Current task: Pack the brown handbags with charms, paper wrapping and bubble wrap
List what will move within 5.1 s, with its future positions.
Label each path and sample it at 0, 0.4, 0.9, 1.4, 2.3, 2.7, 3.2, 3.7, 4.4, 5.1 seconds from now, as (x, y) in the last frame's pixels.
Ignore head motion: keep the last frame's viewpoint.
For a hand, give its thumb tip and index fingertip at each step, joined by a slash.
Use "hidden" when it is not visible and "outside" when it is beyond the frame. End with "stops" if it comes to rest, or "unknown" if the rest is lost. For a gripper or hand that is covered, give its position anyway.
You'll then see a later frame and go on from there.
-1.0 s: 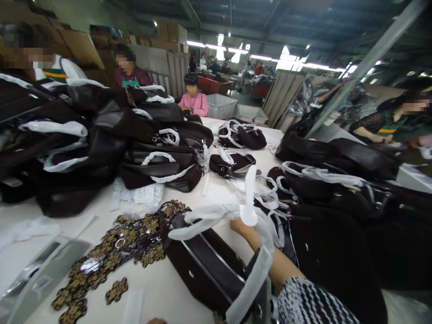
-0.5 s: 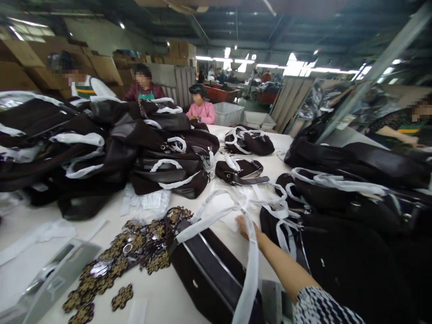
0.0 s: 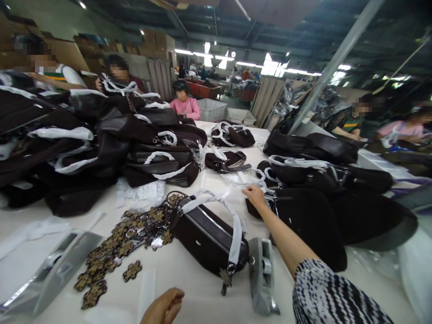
white wrapping paper sheet: (236, 187) (248, 243) outside outside outside outside (200, 319) outside (214, 318) (228, 300)
flower charm with braided tassel: (225, 279) (225, 279) (226, 278) (227, 278) (217, 281) (212, 311) (216, 306) (217, 319) (222, 312) (228, 290)
left hand: (181, 303)/(183, 300) (190, 262)/(185, 227) outside (223, 281)/(221, 266) (222, 285)/(222, 279) (223, 294)/(219, 298) (213, 317)/outside (208, 310)/(214, 297) (217, 305)/(225, 295) (223, 276)/(224, 286)
right hand: (246, 190)/(246, 191) (249, 204)/(253, 199) outside/(251, 322) outside (230, 314)/(223, 313) (236, 310)/(233, 304) (222, 297)/(226, 292) (223, 304)/(225, 294) (231, 303)/(232, 294) (236, 286)/(238, 280)

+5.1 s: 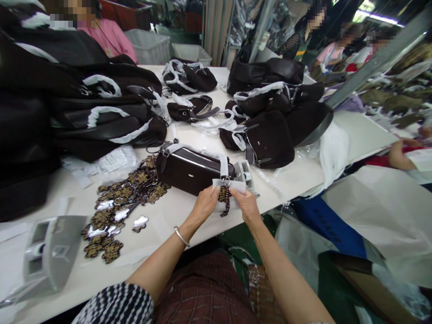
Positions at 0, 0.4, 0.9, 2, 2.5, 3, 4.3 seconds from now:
white wrapping paper sheet: (227, 194) (229, 193) (224, 199) (222, 205) (212, 229) (216, 227) (206, 236)
flower charm with braided tassel: (225, 195) (224, 198) (225, 199) (220, 210) (217, 222) (217, 220) hidden
left hand: (219, 187)/(221, 194) (221, 188)/(221, 191) (219, 191)/(228, 193) (219, 195)/(216, 205) (193, 252)/(196, 251) (220, 205)/(222, 204) (217, 212)/(222, 207)
right hand: (230, 188)/(230, 187) (226, 188)/(227, 186) (226, 192)/(226, 189) (219, 196)/(225, 202) (218, 198)/(221, 203) (219, 198)/(221, 202) (216, 199)/(216, 201)

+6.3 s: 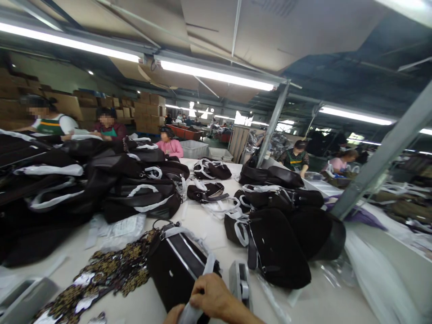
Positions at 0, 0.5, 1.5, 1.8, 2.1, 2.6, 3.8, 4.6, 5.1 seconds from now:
white wrapping paper sheet: (191, 312) (189, 317) outside outside outside outside (180, 319) (180, 317) outside
right hand: (192, 303)/(189, 301) (192, 307)/(188, 305) (253, 309)/(255, 322) (249, 315)/(251, 322) outside unknown

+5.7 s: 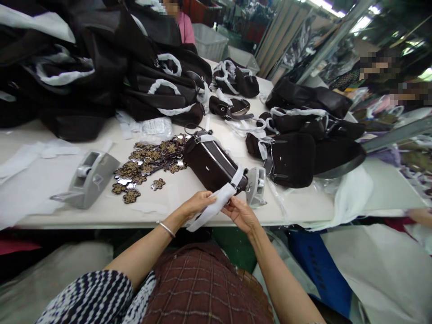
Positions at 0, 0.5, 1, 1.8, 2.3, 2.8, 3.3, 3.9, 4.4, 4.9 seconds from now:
white wrapping paper sheet: (213, 206) (212, 213) (209, 214) (208, 207) (208, 206) (209, 204) stops
left hand: (220, 198)/(216, 202) (219, 201)/(218, 200) (210, 211)/(211, 208) (205, 225)/(206, 218) unknown
right hand: (232, 197)/(226, 197) (226, 203)/(220, 201) (220, 207)/(213, 209) (209, 207)/(208, 206) (167, 210)/(167, 201) (186, 208)/(188, 201) (252, 199)/(249, 200) (264, 194)/(264, 196) (264, 207)/(267, 212) (239, 214)/(236, 212)

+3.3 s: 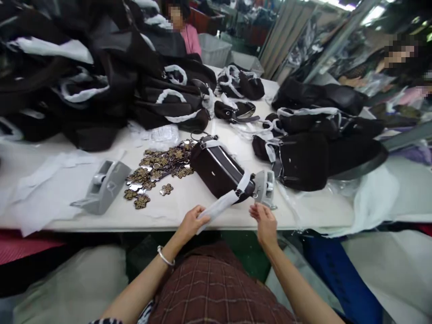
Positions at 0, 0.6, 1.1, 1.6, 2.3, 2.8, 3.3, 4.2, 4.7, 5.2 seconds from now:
small brown handbag with wrapped handles: (220, 170) (220, 170) (220, 170) (220, 170) (220, 170) (220, 170) (220, 170) (220, 173) (223, 176) (227, 156)
white wrapping paper sheet: (217, 208) (217, 209) (218, 209) (219, 209) (215, 210) (218, 211) (215, 214) (218, 200) (218, 194) hidden
left hand: (209, 218)/(207, 216) (211, 219)/(209, 218) (214, 219)/(210, 218) (215, 218)/(212, 216) (212, 219)/(211, 219) (213, 221)/(212, 220) (211, 222)/(210, 216) (204, 211)/(206, 209) (203, 206)/(202, 202) unknown
right hand: (261, 203)/(257, 204) (273, 198)/(274, 200) (274, 212)/(277, 217) (247, 219)/(244, 218) (213, 212)/(223, 216) (223, 222)/(223, 216) (216, 219)/(217, 214) (225, 177)/(229, 165) (228, 167)/(229, 165) (236, 144)/(229, 148)

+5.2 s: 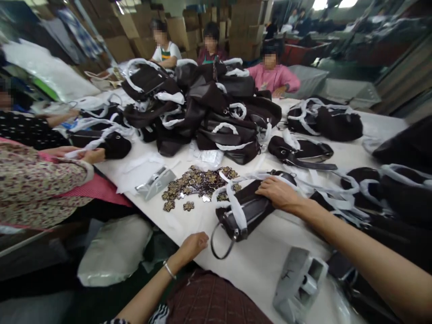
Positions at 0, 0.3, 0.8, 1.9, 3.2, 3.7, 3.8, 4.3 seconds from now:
small brown handbag with wrapped handles: (253, 205) (253, 203) (241, 202) stops
small white paper piece: hidden hidden hidden hidden (150, 154) (175, 181) (188, 195) (214, 236)
right hand: (267, 197)/(257, 197) (268, 198)/(252, 195) (211, 245)/(208, 233) (199, 234)/(195, 221) unknown

